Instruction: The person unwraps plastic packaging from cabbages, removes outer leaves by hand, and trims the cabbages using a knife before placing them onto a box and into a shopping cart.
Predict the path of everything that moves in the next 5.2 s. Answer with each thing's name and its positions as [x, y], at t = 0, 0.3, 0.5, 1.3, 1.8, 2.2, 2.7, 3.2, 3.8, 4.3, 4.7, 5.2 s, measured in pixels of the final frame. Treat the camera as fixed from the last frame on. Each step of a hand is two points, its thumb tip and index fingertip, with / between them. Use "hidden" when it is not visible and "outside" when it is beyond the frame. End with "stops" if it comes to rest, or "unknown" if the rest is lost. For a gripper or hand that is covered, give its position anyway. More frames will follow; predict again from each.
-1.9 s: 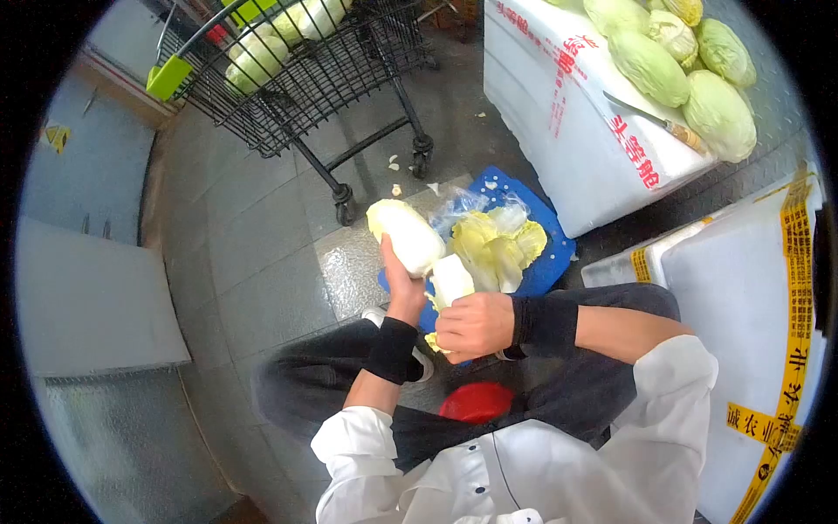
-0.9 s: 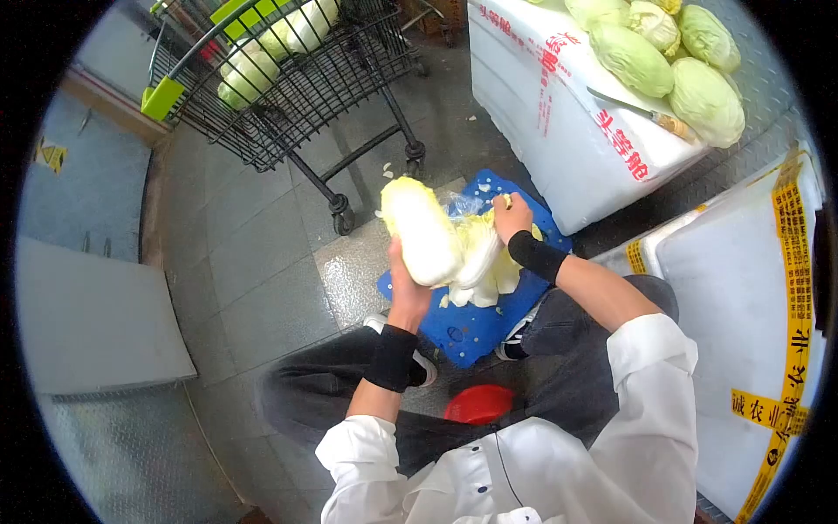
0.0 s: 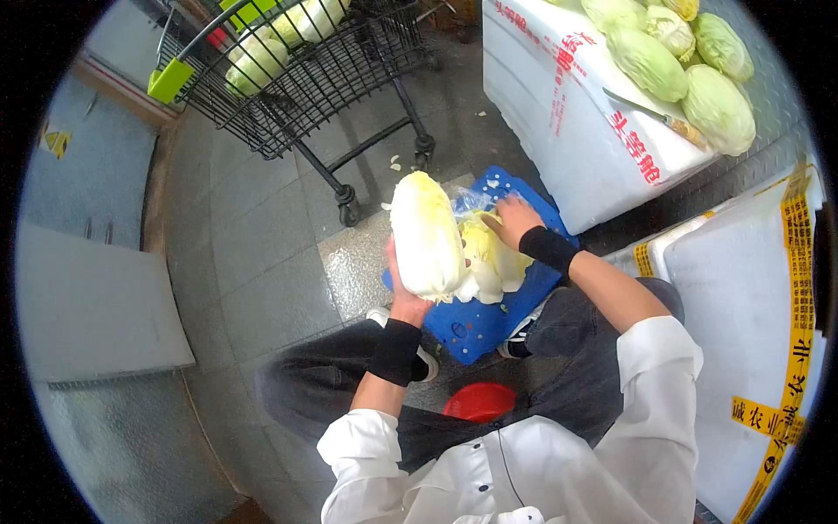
pale napa cabbage: [427, 236] [445, 234] [462, 221] [420, 204] [449, 182] [415, 195] [408, 200] [413, 183] [404, 187] [415, 190] [398, 196] [389, 201]
left hand: [387, 236]/[435, 218] [418, 232]/[444, 221] [442, 215]/[462, 213] [408, 192]/[422, 187] [389, 175]/[409, 192] [377, 168]/[396, 165] [394, 169]/[388, 181] [386, 168]/[395, 154] [422, 183]/[387, 152] [433, 190]/[396, 156] [344, 166]/[400, 163] [343, 156]/[411, 159]
right hand: [484, 220]/[500, 209] [449, 220]/[453, 193] [459, 213]/[475, 177] [458, 205]/[459, 164] [494, 162]/[458, 176] [475, 171]/[435, 188] [434, 254]/[447, 171] [457, 199]/[440, 186] [448, 217]/[448, 173] [463, 198]/[453, 184] [442, 220]/[436, 201] [484, 219]/[478, 184]

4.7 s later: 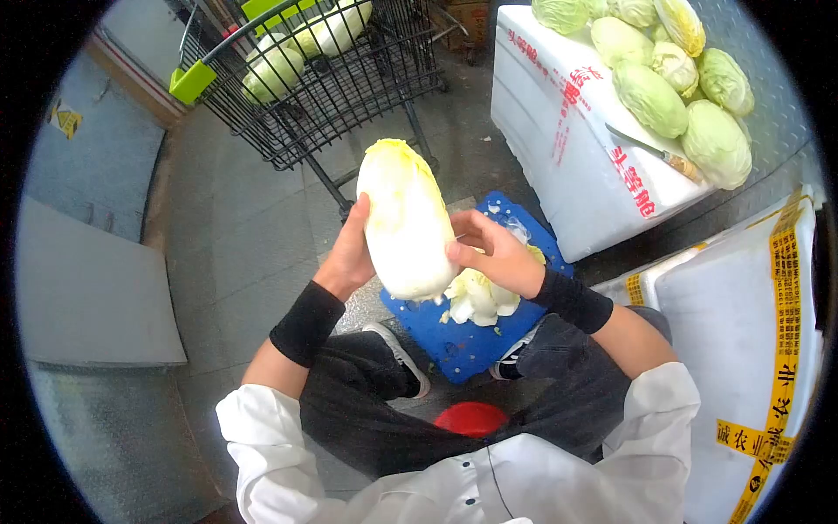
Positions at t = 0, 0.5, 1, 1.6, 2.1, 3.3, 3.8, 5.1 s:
pale napa cabbage: [406, 220] [398, 225] [412, 233] [428, 249] [448, 283] [450, 291] [450, 290] [450, 247]
wooden-handled knife: [657, 152] [657, 152] [660, 153] [628, 148] [495, 276] [489, 299] [487, 292] [529, 244]
left hand: [358, 188]/[409, 188] [358, 178]/[422, 185] [390, 197]/[414, 201] [416, 230]/[430, 230] [434, 266]/[451, 272] [435, 278]/[444, 303] [436, 277]/[439, 307] [426, 250]/[442, 233]
right hand: [448, 247]/[442, 228] [485, 246]/[482, 213] [682, 165]/[684, 152] [655, 176]/[661, 163] [497, 304]/[509, 298] [488, 316]/[497, 318] [488, 306]/[493, 311] [514, 256]/[501, 261]

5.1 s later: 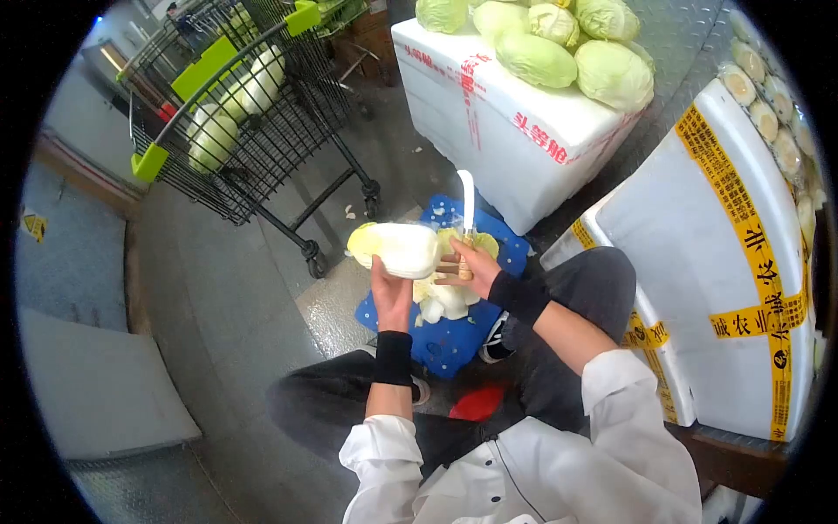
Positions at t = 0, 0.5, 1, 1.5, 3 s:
pale napa cabbage: [395, 249] [405, 253] [429, 308] [381, 275] [387, 264]
wooden-handled knife: [467, 225] [457, 179] [452, 217] [442, 237] [416, 247]
left hand: [374, 256]/[386, 239] [349, 210]/[391, 222] [417, 292]/[433, 298] [384, 284]/[376, 253] [397, 293]/[369, 238]
right hand: [453, 239]/[445, 248] [448, 207]/[439, 220] [443, 240]/[442, 253] [436, 245]/[447, 241] [440, 265]/[447, 259]

